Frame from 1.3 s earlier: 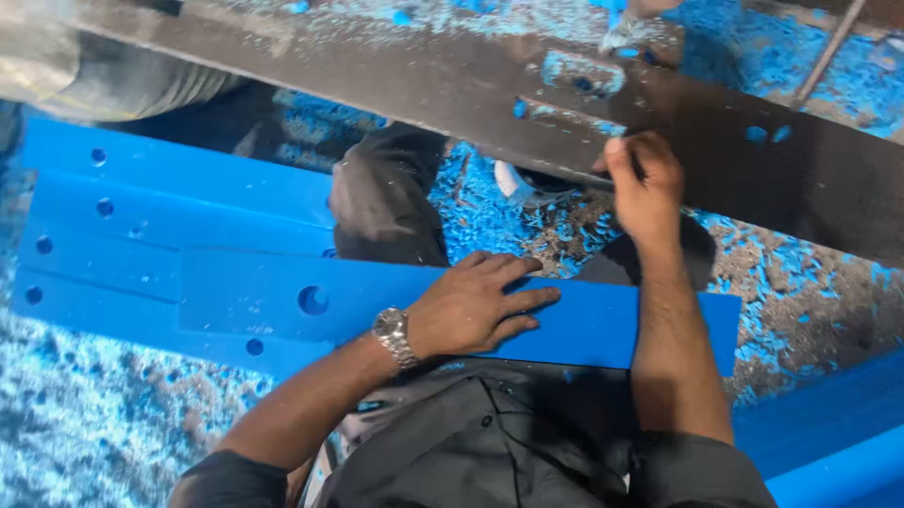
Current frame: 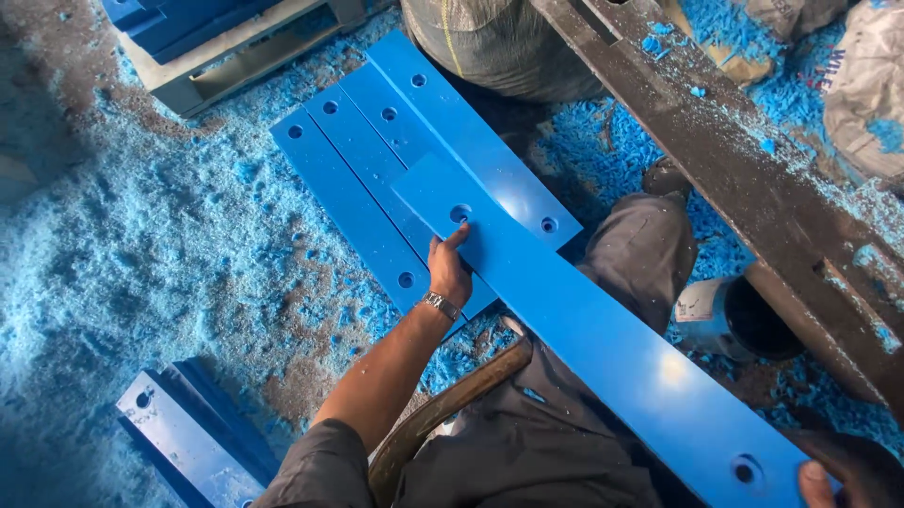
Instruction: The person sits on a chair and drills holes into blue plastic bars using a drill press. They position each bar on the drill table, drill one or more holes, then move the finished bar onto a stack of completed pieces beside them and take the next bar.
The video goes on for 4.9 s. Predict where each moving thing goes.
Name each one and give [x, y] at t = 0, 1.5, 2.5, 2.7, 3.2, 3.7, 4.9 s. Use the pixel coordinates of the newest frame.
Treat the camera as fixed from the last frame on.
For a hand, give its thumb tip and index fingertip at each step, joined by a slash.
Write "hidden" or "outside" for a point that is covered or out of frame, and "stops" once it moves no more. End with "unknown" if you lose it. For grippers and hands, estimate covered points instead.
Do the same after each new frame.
blue plastic bar with two holes: [610, 353] [446, 197] [561, 197] stops
left hand: [465, 225]/[460, 221] [461, 227]/[430, 226] outside outside outside outside outside
right hand: [786, 448]/[768, 429] [598, 339]/[614, 346] outside outside outside outside outside

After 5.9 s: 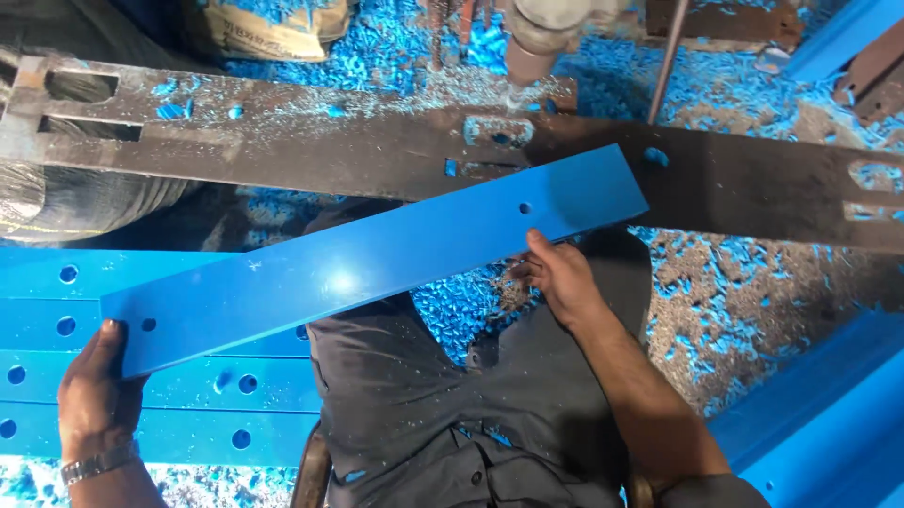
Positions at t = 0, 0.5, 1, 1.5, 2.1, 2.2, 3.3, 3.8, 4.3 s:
blue plastic bar with two holes: [376, 260] [377, 256] [383, 249] [376, 233] [384, 211] [384, 211] [386, 209] [389, 207] [393, 209]
drill press metal feed handle: [668, 63] [668, 63] [711, 60] [704, 65] [703, 41] [702, 38] hidden hidden [682, 19]
left hand: [110, 326]/[136, 314] [228, 323]/[163, 304] [466, 277]/[456, 197] [475, 254]/[455, 174] [486, 200]/[463, 110] [486, 200]/[463, 109] [486, 200]/[465, 110] [489, 198]/[471, 109] [491, 196]/[474, 108]
right hand: [539, 232]/[520, 245] [610, 230]/[613, 235] [669, 132]/[669, 122] [698, 126]/[675, 156] [686, 103]/[664, 121] [683, 96]/[662, 114] unknown

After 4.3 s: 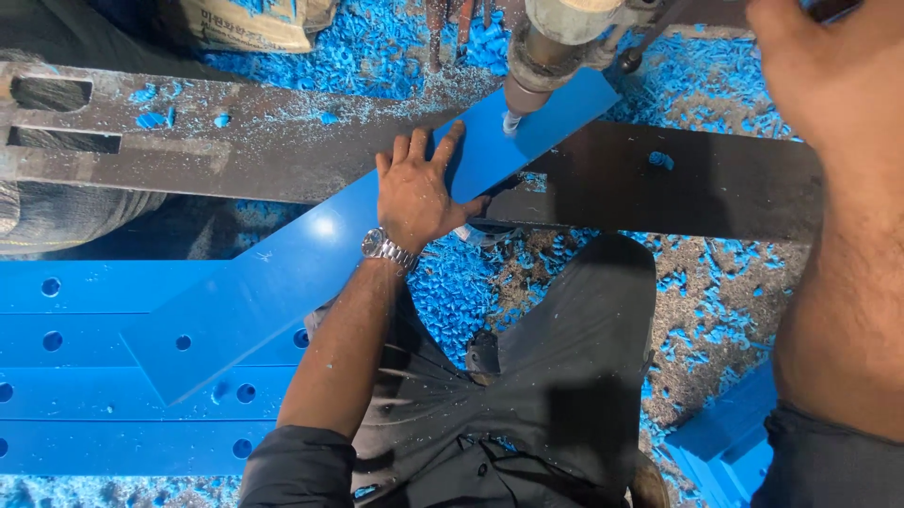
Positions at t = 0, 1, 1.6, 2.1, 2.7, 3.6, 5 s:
blue plastic bar with two holes: [376, 234] [369, 239] [368, 233] [365, 236] [361, 217] [362, 217] [355, 197]
drill press metal feed handle: [658, 31] [714, 30] [713, 29] [706, 33] [711, 33] [708, 32] [712, 42]
left hand: [480, 210]/[458, 122] [475, 207]/[449, 119] [472, 210]/[437, 118] [472, 207]/[412, 129] [455, 210]/[389, 139] [448, 211]/[386, 131] [437, 218]/[383, 130]
right hand: [812, 39]/[818, 40] [683, 30]/[695, 36] [680, 25]/[684, 23] [672, 29]/[679, 31] [680, 35]/[683, 43] [677, 42]/[677, 42] [674, 37]/[661, 85]

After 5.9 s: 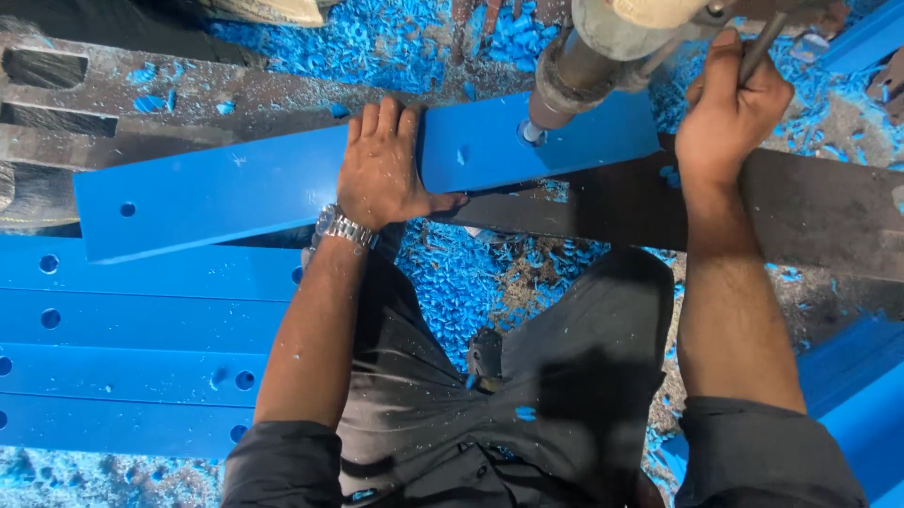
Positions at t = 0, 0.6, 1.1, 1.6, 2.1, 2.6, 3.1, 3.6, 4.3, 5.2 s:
blue plastic bar with two holes: [370, 172] [381, 178] [373, 180] [388, 182] [382, 186] [375, 184] stops
drill press metal feed handle: [761, 48] [760, 39] [756, 46] [760, 48] [755, 46] [751, 51] [749, 45] [742, 42] [756, 50] [748, 48]
right hand: [731, 35]/[705, 82] [730, 38]/[705, 77] [731, 36]/[700, 77] [733, 34]/[701, 74] [738, 30]/[708, 64] [725, 39]/[698, 71] [736, 36]/[705, 69] [724, 27]/[711, 38] [728, 28]/[740, 28] [736, 54]/[759, 41]

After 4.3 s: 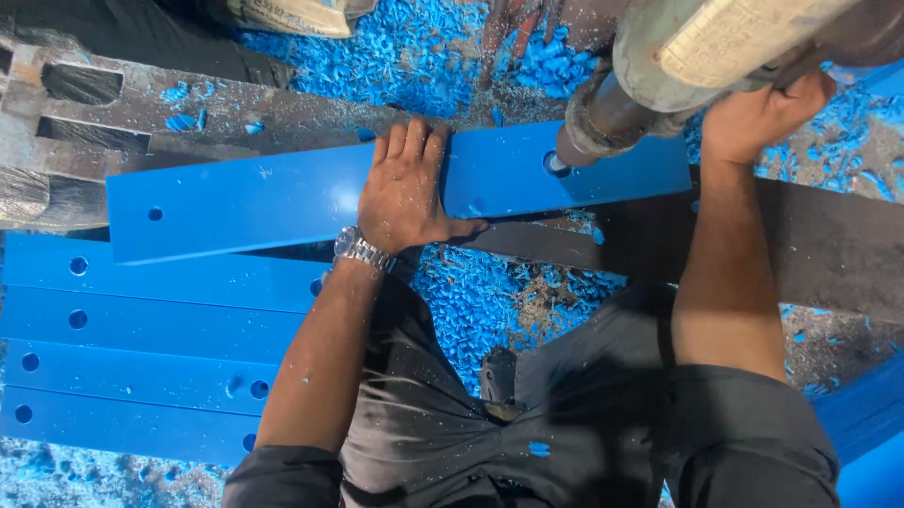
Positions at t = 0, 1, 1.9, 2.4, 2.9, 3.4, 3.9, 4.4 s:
blue plastic bar with two holes: [401, 190] [396, 187] [393, 191] [398, 187] [390, 221] [455, 342] [496, 378] [501, 371]
drill press metal feed handle: [801, 68] [789, 63] hidden hidden [774, 104] [807, 93] stops
left hand: [479, 228]/[439, 124] [476, 231]/[440, 129] [478, 227]/[436, 125] [478, 226]/[440, 126] [469, 264]/[437, 166] [524, 410]/[524, 308] [569, 443]/[572, 343] [571, 436]/[571, 338]
right hand: [769, 41]/[780, 40] [774, 66]/[799, 53] unknown

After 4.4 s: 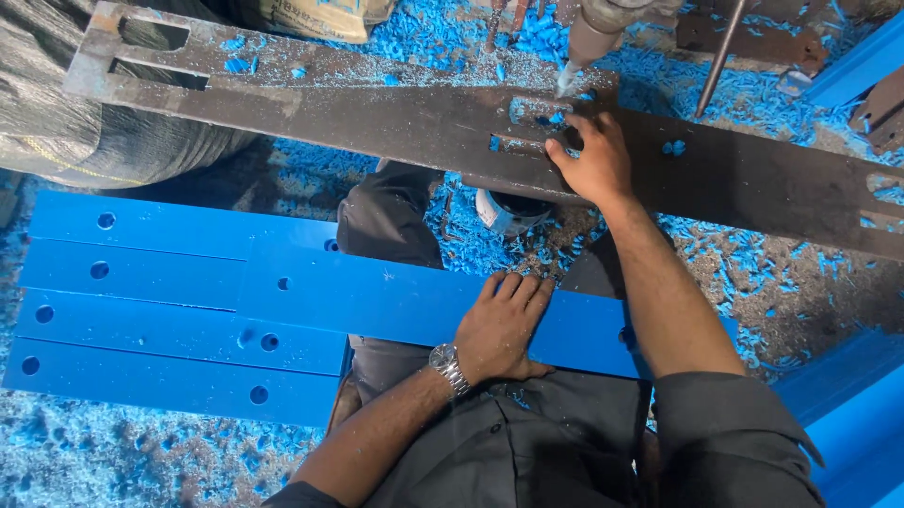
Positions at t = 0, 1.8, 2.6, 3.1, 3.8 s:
blue plastic bar with two holes: [484, 315] [533, 248] [415, 223] [401, 224] [382, 236]
left hand: [549, 372]/[548, 281] [512, 252]/[531, 228] [380, 302]/[366, 213] [427, 268]/[410, 186] [505, 224]/[496, 138]

